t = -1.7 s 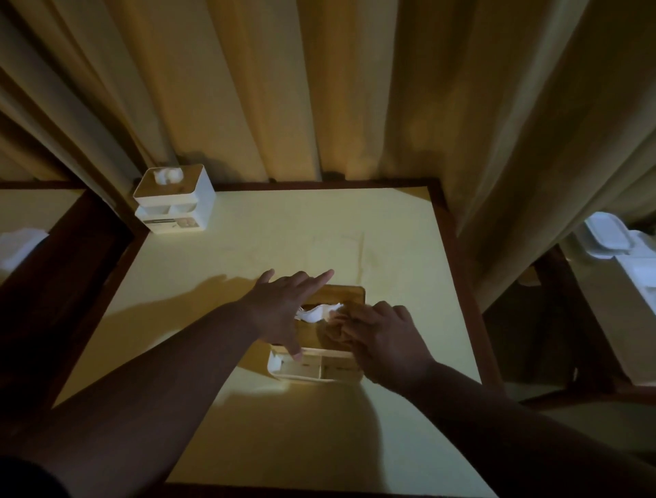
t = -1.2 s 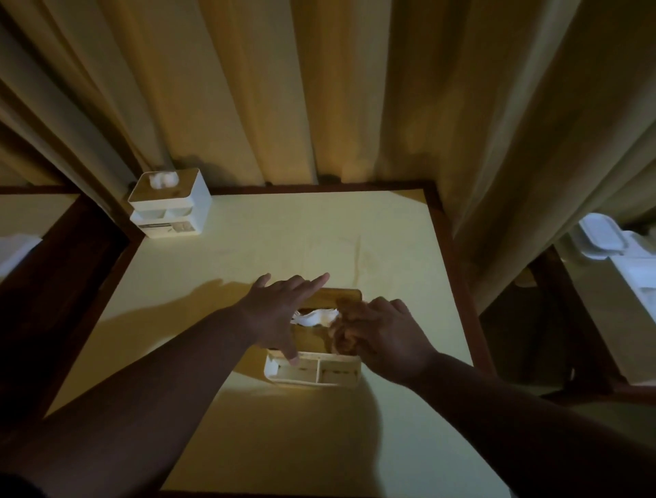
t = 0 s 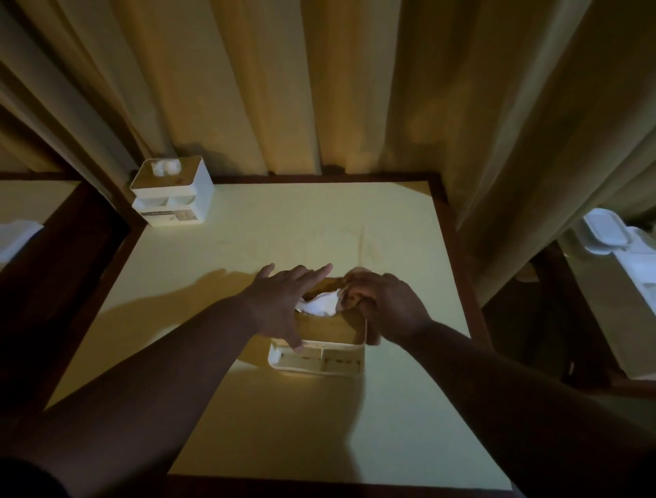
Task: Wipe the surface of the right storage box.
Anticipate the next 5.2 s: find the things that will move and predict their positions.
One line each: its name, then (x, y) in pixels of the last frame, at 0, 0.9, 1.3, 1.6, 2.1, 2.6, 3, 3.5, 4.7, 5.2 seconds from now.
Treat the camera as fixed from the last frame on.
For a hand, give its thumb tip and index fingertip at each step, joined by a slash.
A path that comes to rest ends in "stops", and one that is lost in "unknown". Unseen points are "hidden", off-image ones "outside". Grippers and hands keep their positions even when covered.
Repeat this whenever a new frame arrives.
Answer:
white tissue storage box with wooden lid: (320, 324) (326, 319) (329, 308) (322, 303) (321, 296) (319, 297) (320, 297) (321, 297) (314, 299) (329, 285)
brown cleaning cloth: (361, 301) (395, 325) (390, 325) (391, 321) (333, 310) (341, 294) (350, 294) (329, 306) (392, 313) (402, 321)
left hand: (304, 352)/(329, 261) (298, 305)/(357, 260) (364, 335)/(314, 253) (339, 342)/(315, 250) (331, 335)/(313, 245) (332, 337)/(322, 247) (332, 337)/(324, 248) (333, 337)/(323, 248) (349, 300)/(312, 224) (330, 314)/(334, 231)
right hand: (357, 295)/(342, 297) (395, 307)/(391, 306) (398, 299)/(385, 309) (399, 290)/(387, 303) (336, 331)/(318, 328) (343, 309)/(328, 299) (347, 295)/(332, 283) (340, 329)/(321, 325) (407, 292)/(399, 293) (415, 297)/(406, 301)

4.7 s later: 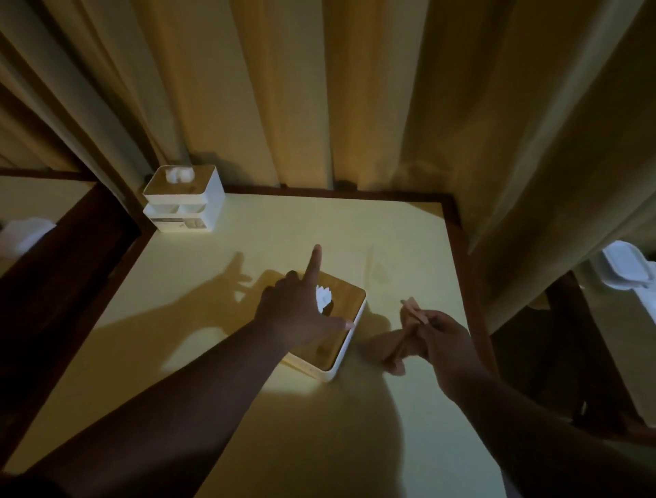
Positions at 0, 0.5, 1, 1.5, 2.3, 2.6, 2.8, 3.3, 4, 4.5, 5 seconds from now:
white tissue storage box with wooden lid: (318, 322) (334, 308) (331, 305) (330, 305) (332, 305) (333, 306) (332, 306) (330, 307) (337, 315) stops
brown cleaning cloth: (398, 341) (407, 351) (355, 324) (358, 330) (367, 330) (368, 332) (363, 341) (368, 336) (403, 334) (343, 323) (344, 324)
left hand: (354, 326)/(320, 244) (333, 339)/(343, 252) (337, 322)/(302, 260) (344, 328)/(314, 265) (346, 330)/(320, 261) (345, 332)/(321, 259) (345, 333)/(319, 262) (344, 332)/(317, 266) (314, 331)/(330, 255) (359, 344)/(326, 264) (328, 352)/(329, 260)
right hand: (414, 321)/(406, 320) (423, 327)/(413, 330) (352, 328)/(340, 324) (356, 334)/(344, 323) (360, 326)/(346, 309) (358, 319)/(347, 305) (351, 343)/(342, 327) (360, 322)/(343, 314) (420, 306)/(403, 304) (355, 335)/(344, 327) (345, 344)/(331, 336)

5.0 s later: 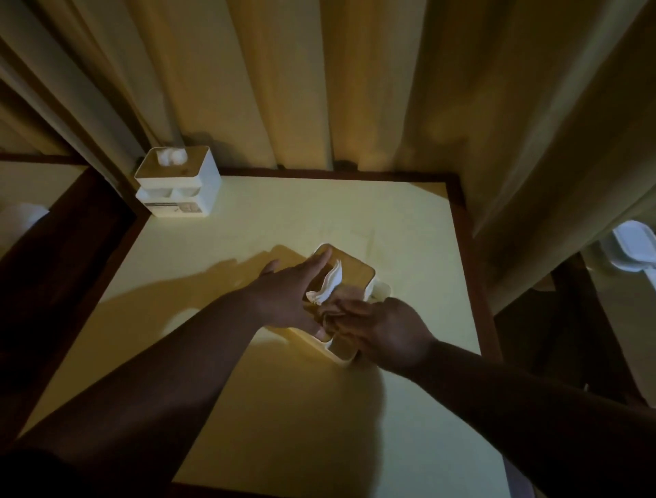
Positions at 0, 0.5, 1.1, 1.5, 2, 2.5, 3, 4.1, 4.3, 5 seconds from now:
white tissue storage box with wooden lid: (333, 299) (330, 300) (330, 301) (335, 301) (337, 299) (331, 291) (331, 284) (330, 275) stops
brown cleaning cloth: (343, 310) (373, 320) (372, 324) (391, 327) (409, 336) (401, 347) (395, 341) (341, 343) (355, 320) (329, 344)
left hand: (327, 339)/(328, 245) (325, 338)/(329, 246) (325, 337)/(328, 247) (328, 336)/(330, 243) (337, 319)/(332, 235) (351, 298)/(317, 228) (354, 283)/(313, 223) (350, 273)/(304, 224) stops
right hand: (344, 331)/(330, 323) (359, 295)/(346, 280) (361, 297)/(347, 286) (406, 300)/(395, 297) (423, 311)/(419, 327) (429, 344)/(426, 324) (416, 309)/(409, 328) (341, 323)/(342, 333) (354, 312)/(353, 322) (323, 339)/(316, 341)

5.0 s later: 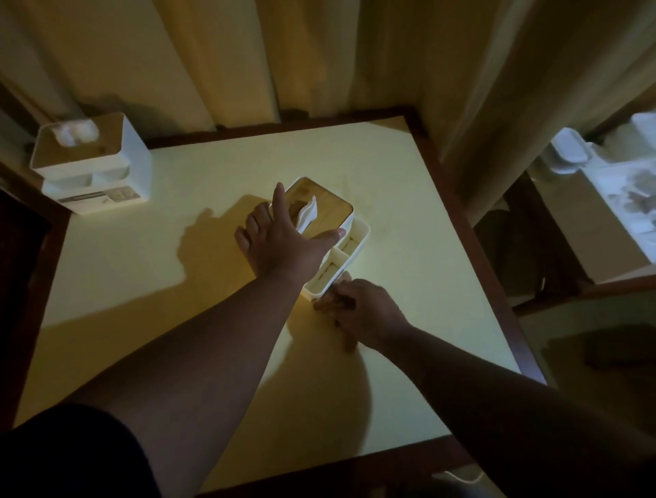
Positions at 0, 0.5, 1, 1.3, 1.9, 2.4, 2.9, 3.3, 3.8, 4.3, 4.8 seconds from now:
brown cleaning cloth: (336, 305) (348, 284) (339, 309) (344, 291) (368, 258) (364, 257) (419, 265) (405, 291) (400, 306) (349, 297) (354, 285)
left hand: (342, 225)/(276, 184) (343, 226)/(278, 184) (341, 228)/(277, 184) (339, 227)/(275, 184) (341, 226)/(276, 183) (342, 226)/(278, 187) (347, 246)/(303, 175) (344, 204)/(268, 190) (323, 184)/(270, 169) (313, 188)/(273, 171) (320, 188)/(276, 172)
right hand: (329, 302)/(322, 305) (346, 270)/(351, 272) (333, 302)/(337, 299) (337, 288)/(343, 286) (369, 248)/(372, 250) (361, 252)/(367, 250) (420, 251)/(417, 258) (404, 280)/(402, 281) (397, 295)/(401, 297) (348, 276)/(350, 282) (346, 272)/(351, 277)

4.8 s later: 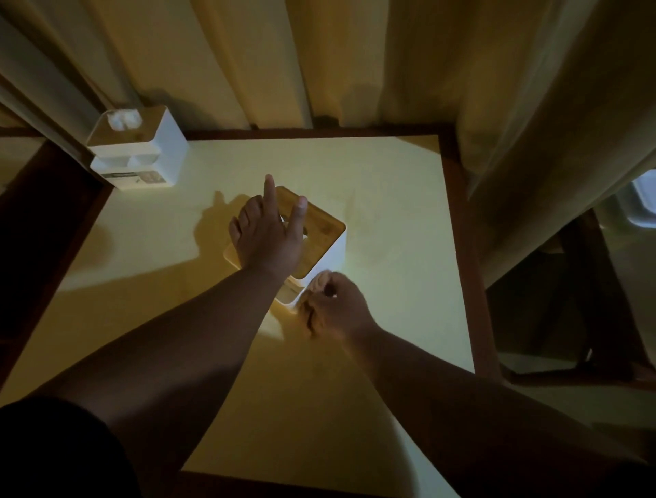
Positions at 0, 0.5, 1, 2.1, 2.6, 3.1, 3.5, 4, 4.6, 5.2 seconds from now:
white tissue storage box with wooden lid: (291, 244) (291, 245) (291, 243) (291, 245) (290, 246) (304, 245) (332, 245) stops
brown cleaning cloth: (314, 305) (338, 268) (326, 282) (329, 291) (379, 260) (403, 295) (379, 312) (331, 313) (360, 286) (373, 262)
left hand: (297, 200)/(266, 177) (300, 200)/(267, 177) (302, 201)/(267, 177) (321, 208)/(269, 177) (320, 209)/(271, 177) (314, 209)/(262, 177) (351, 252)/(315, 186) (356, 228)/(303, 186) (348, 232)/(307, 193) (351, 238)/(304, 192)
right hand: (311, 289)/(310, 296) (345, 251)/(335, 273) (333, 263)/(325, 270) (337, 261)/(333, 269) (392, 241)/(381, 249) (413, 275)/(407, 283) (389, 293)/(382, 296) (336, 302)/(330, 306) (372, 270)/(366, 275) (378, 244)/(378, 254)

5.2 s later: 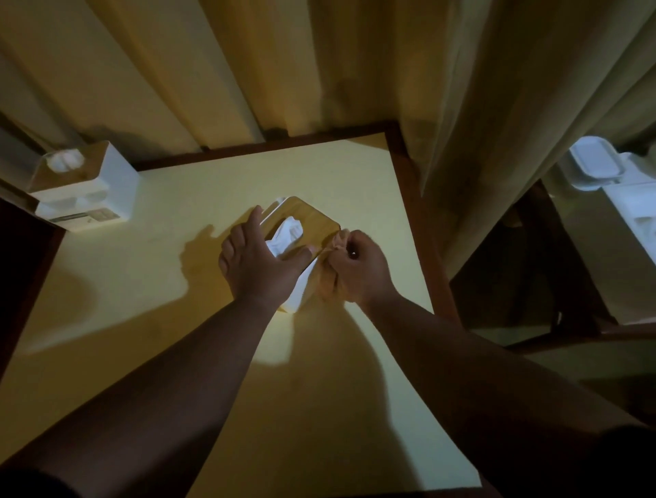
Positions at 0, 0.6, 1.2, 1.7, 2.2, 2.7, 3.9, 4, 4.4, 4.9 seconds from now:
white tissue storage box with wooden lid: (292, 252) (290, 249) (289, 247) (288, 249) (289, 249) (298, 261) (292, 241) stops
brown cleaning cloth: (332, 266) (329, 280) (302, 311) (330, 266) (372, 276) (383, 305) (283, 318) (283, 318) (311, 294) (318, 294)
left hand: (308, 246)/(254, 208) (306, 243)/(252, 208) (306, 243)/(253, 207) (305, 242)/(251, 208) (305, 241)/(252, 205) (326, 231)/(284, 199) (290, 201)/(263, 184) (291, 202)/(264, 187) (293, 201)/(265, 187) (299, 200)/(265, 184)
right hand: (334, 248)/(335, 258) (338, 255)/(336, 260) (306, 291)/(306, 298) (343, 228)/(335, 245) (381, 255)/(375, 269) (391, 287)/(380, 295) (295, 300)/(279, 308) (301, 294)/(286, 303) (319, 268)/(306, 285) (324, 270)/(317, 278)

